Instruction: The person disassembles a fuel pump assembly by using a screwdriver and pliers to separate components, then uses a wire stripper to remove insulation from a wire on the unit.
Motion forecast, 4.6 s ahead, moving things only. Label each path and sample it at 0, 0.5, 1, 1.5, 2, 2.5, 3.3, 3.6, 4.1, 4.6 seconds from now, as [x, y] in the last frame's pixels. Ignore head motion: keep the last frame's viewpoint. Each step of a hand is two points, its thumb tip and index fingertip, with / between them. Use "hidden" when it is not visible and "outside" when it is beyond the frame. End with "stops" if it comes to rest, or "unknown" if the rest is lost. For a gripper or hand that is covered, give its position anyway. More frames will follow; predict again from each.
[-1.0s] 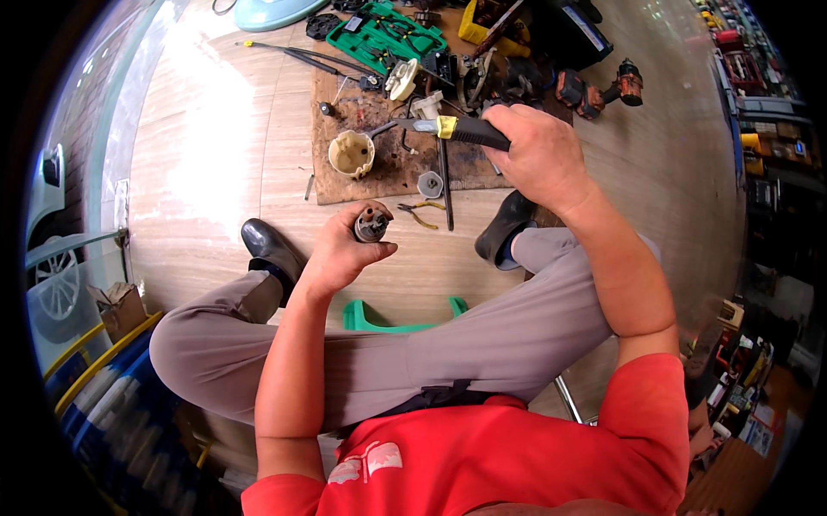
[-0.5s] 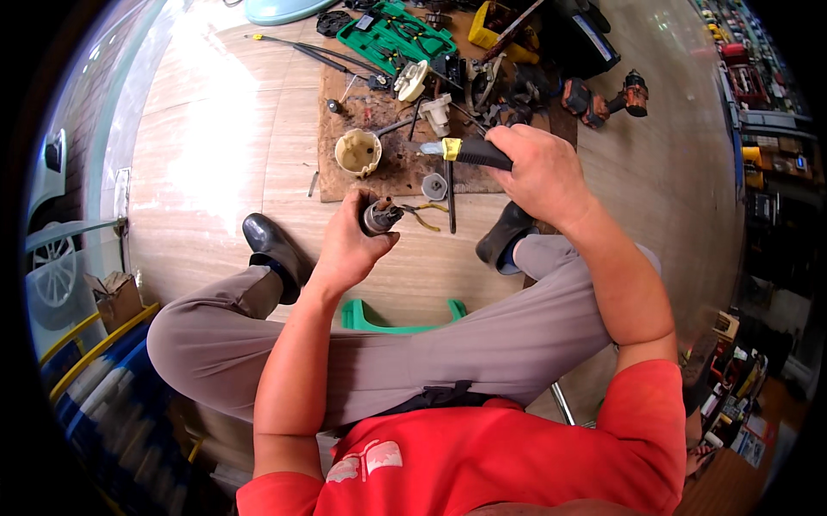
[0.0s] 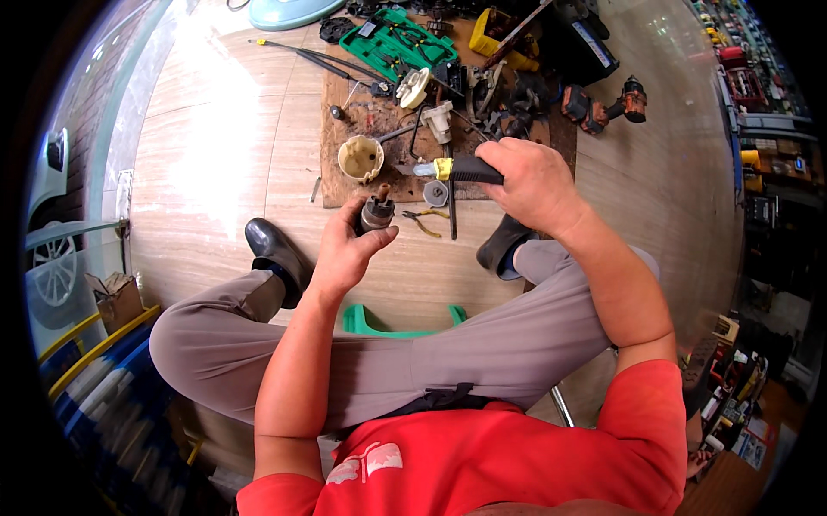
black and yellow utility knife: [465, 169] [459, 175] [453, 180] [453, 182] [439, 194] [433, 195] [423, 195] [422, 196] [416, 192] [422, 183]
left hand: [394, 230]/[386, 207] [387, 224]/[381, 209] [368, 212]/[380, 195] [359, 206]/[376, 194] [388, 216]/[381, 208] [394, 218]/[380, 206] [390, 207]/[380, 212] [392, 204]/[380, 213] [382, 197]/[378, 209] [384, 207]/[378, 213]
right hand: [485, 181]/[486, 162] [479, 187]/[483, 168] [473, 192]/[478, 175] [476, 190]/[475, 172] [468, 190]/[469, 187] [463, 188]/[464, 188] [454, 187]/[452, 184] [454, 190]/[452, 188] [446, 183]/[449, 186] [452, 166]/[454, 169]

